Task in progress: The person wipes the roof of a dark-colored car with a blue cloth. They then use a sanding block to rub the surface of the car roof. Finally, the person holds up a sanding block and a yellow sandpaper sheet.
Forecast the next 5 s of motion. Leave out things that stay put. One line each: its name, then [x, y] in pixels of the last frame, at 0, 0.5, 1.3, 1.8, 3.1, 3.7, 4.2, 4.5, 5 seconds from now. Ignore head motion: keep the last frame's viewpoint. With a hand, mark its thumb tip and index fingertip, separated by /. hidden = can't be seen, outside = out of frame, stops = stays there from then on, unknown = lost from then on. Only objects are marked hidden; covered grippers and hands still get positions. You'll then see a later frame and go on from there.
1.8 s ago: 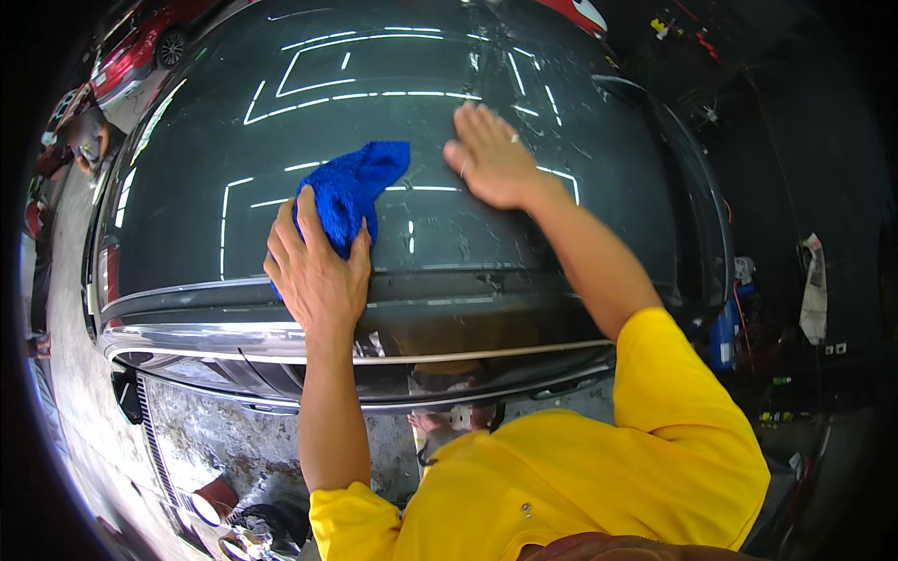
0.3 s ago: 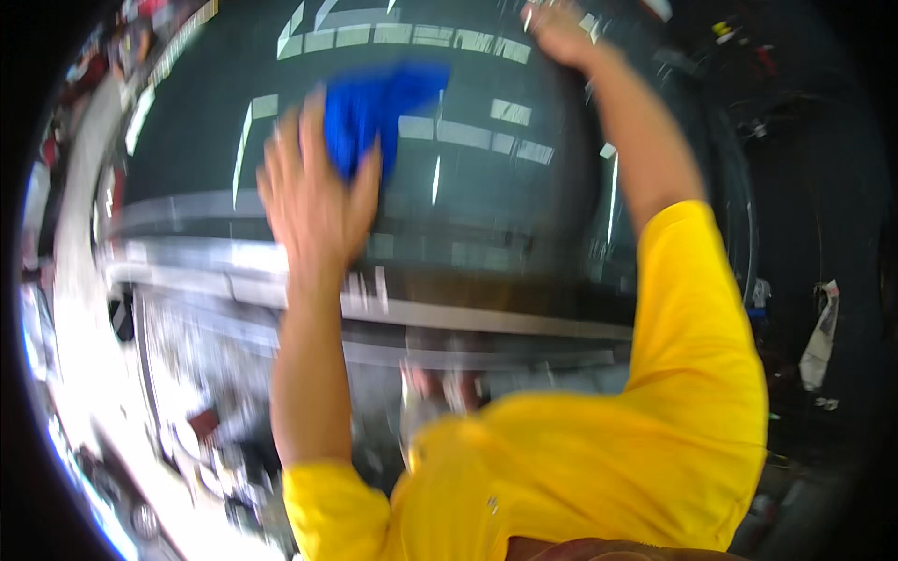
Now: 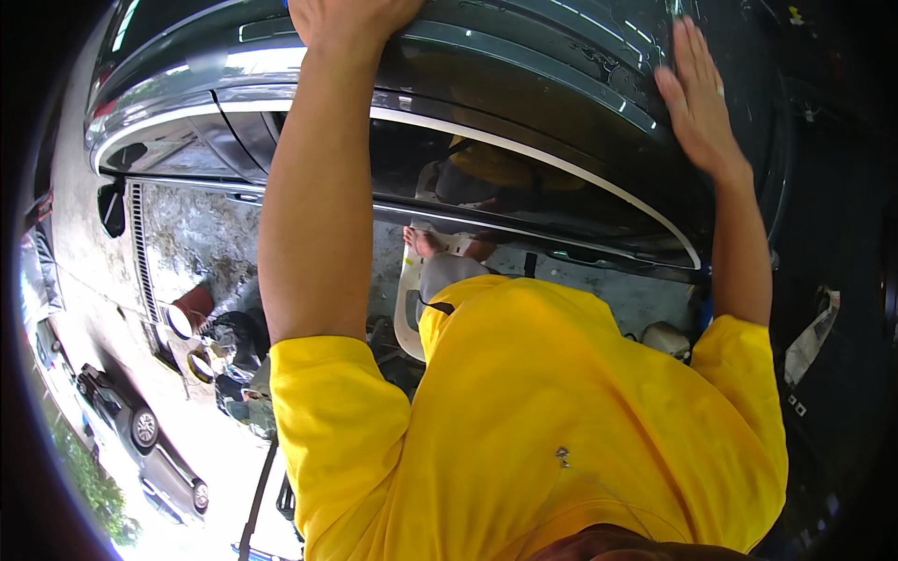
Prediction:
right hand: [665, 56]/[683, 13] [674, 6]/outside outside unknown

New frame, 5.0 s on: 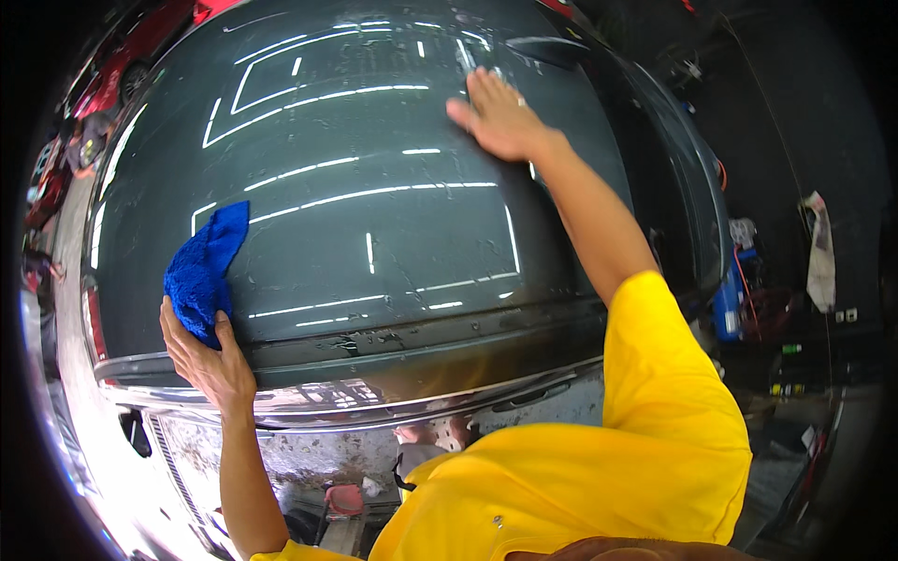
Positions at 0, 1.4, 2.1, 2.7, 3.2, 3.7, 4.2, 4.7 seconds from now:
blue microfiber cloth: [203, 271] [199, 271] [199, 271] [196, 275] [195, 279] [196, 292] [197, 281] [188, 287]
left hand: [215, 313]/[166, 295] [207, 314]/[163, 297] [207, 315]/[163, 299] [201, 320]/[161, 303] [200, 323]/[159, 309] [202, 333]/[162, 321] [201, 324]/[162, 310] [193, 330]/[158, 320]
right hand: [456, 115]/[482, 77] [506, 148]/[527, 105] [521, 159]/[540, 116] [530, 112]/[552, 89] [551, 97]/[573, 85] [565, 189]/[587, 151] [566, 194]/[589, 155] [556, 74]/[578, 74]

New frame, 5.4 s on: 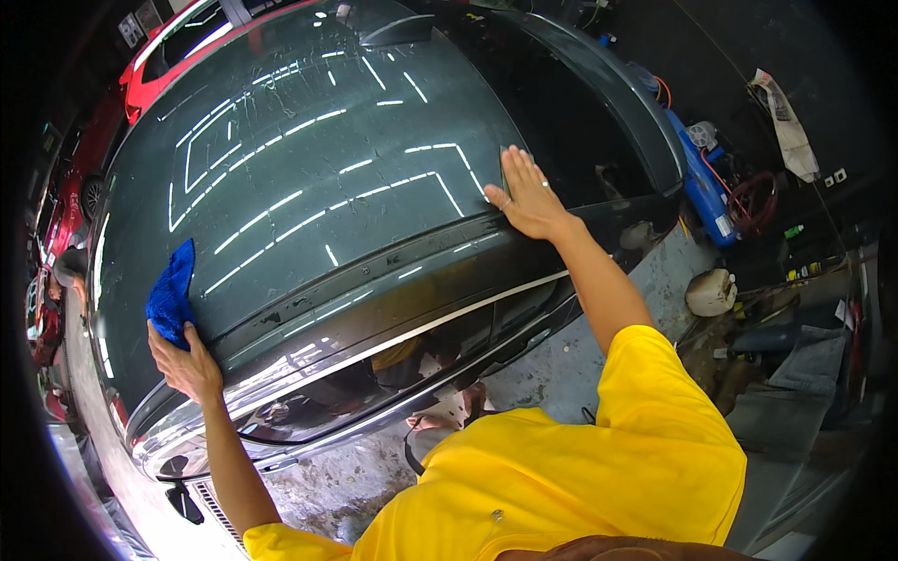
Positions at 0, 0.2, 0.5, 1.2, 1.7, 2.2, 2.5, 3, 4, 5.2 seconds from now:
blue microfiber cloth: [173, 295] [171, 293] [170, 294] [172, 291] [171, 294] [174, 292] [176, 287] [134, 346] [141, 373] [141, 373]
small gray-green sanding sheet: [509, 158] [515, 178] [302, 215] [363, 192] [311, 227] hidden hidden hidden [262, 360] hidden
left hand: [182, 324]/[146, 321] [184, 323]/[147, 320] [184, 321]/[148, 318] [186, 320]/[149, 317] [188, 320]/[150, 318] [193, 316]/[156, 317] [192, 312]/[158, 312] [148, 358]/[122, 358] [263, 366]/[264, 360] [200, 340]/[169, 341]
right hand: [485, 188]/[508, 151] [489, 203]/[511, 168] [283, 287]/[297, 217] [317, 259]/[340, 194] [313, 271]/[295, 236] [313, 260]/[300, 233] [325, 238]/[309, 222] [338, 229]/[319, 216] [290, 369]/[282, 318] [266, 235]/[265, 192]

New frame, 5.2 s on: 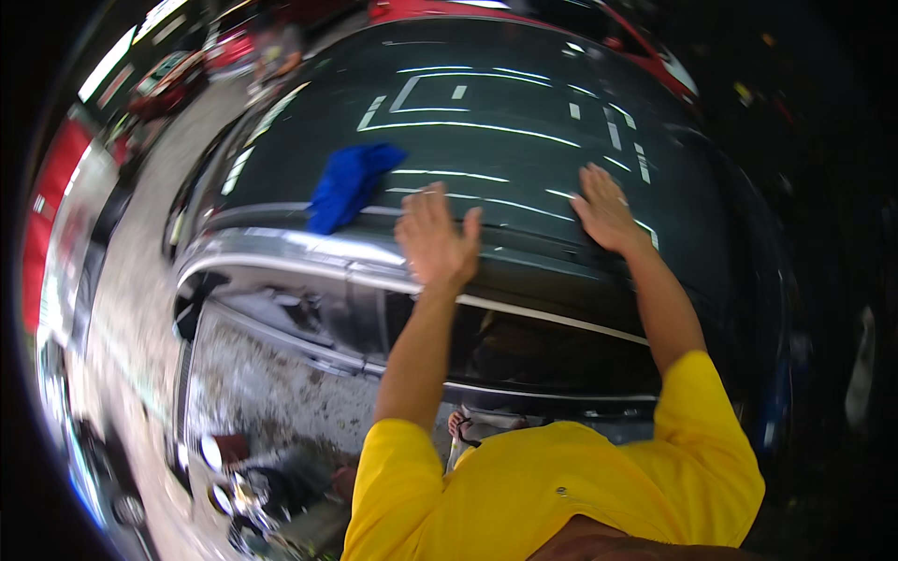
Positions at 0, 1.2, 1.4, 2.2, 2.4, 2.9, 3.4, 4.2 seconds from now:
small gray-green sanding sheet: hidden hidden [612, 222] [643, 247] hidden hidden hidden hidden
left hand: [478, 209]/[438, 182] [475, 217]/[444, 183] [477, 217]/[444, 183] [478, 221]/[442, 181] [474, 223]/[437, 183] [465, 220]/[434, 182] [465, 225]/[435, 190] [457, 228]/[436, 195]
right hand: [578, 196]/[589, 170] [579, 143]/[583, 123] [604, 246]/[605, 210] [634, 268]/[637, 232] [622, 179]/[624, 156] [619, 165]/[625, 144] [635, 136]/[638, 122] [654, 148]/[657, 135]

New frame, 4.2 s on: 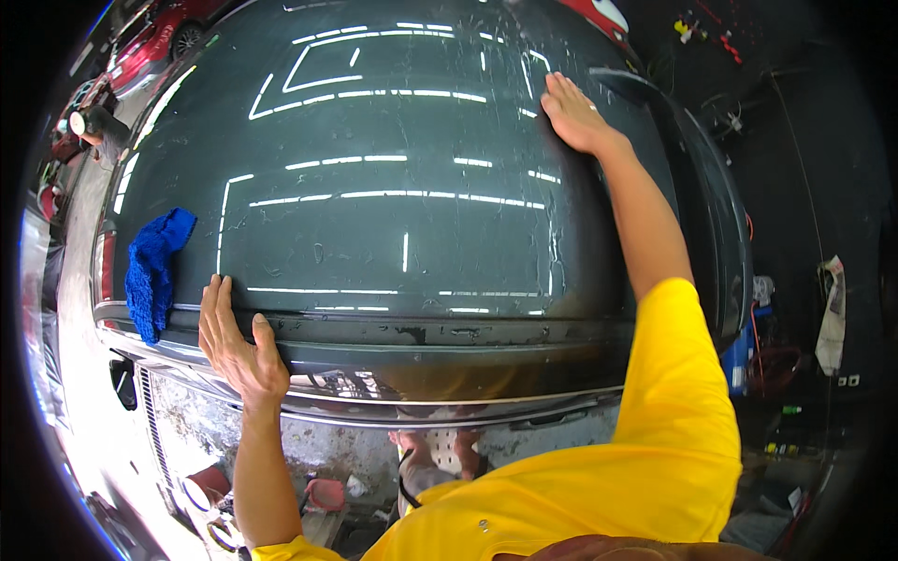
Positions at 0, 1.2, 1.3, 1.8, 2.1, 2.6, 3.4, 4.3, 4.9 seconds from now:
left hand: [257, 317]/[224, 279] [268, 310]/[221, 266] [272, 299]/[223, 259] [280, 298]/[221, 264] [353, 286]/[298, 246] [453, 310]/[395, 261] [456, 310]/[399, 263] [456, 309]/[402, 259] [466, 310]/[402, 258]
right hand: [548, 96]/[551, 76] [519, 98]/[528, 78] [524, 161]/[538, 127] [545, 201]/[559, 165] [540, 200]/[552, 164] [543, 117]/[549, 94] [577, 207]/[583, 167] [589, 155]/[591, 126] [574, 85]/[578, 76]

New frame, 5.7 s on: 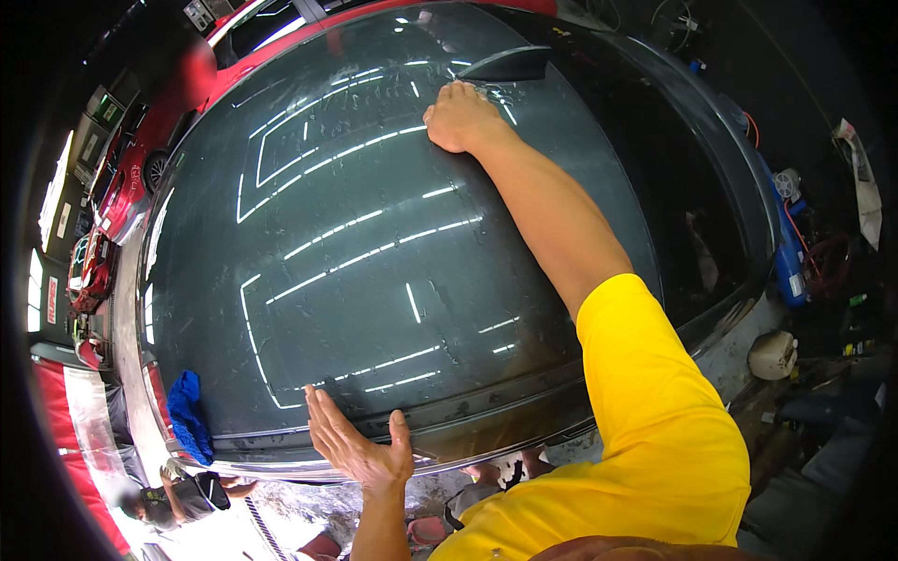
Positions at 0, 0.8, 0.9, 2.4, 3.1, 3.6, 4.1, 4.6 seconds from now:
right hand: [430, 108]/[449, 89] [477, 114]/[480, 112] [511, 100]/[512, 103] [548, 92]/[549, 79] [602, 182]/[596, 152] [629, 269]/[624, 229] [556, 95]/[555, 81] [612, 295]/[603, 246]

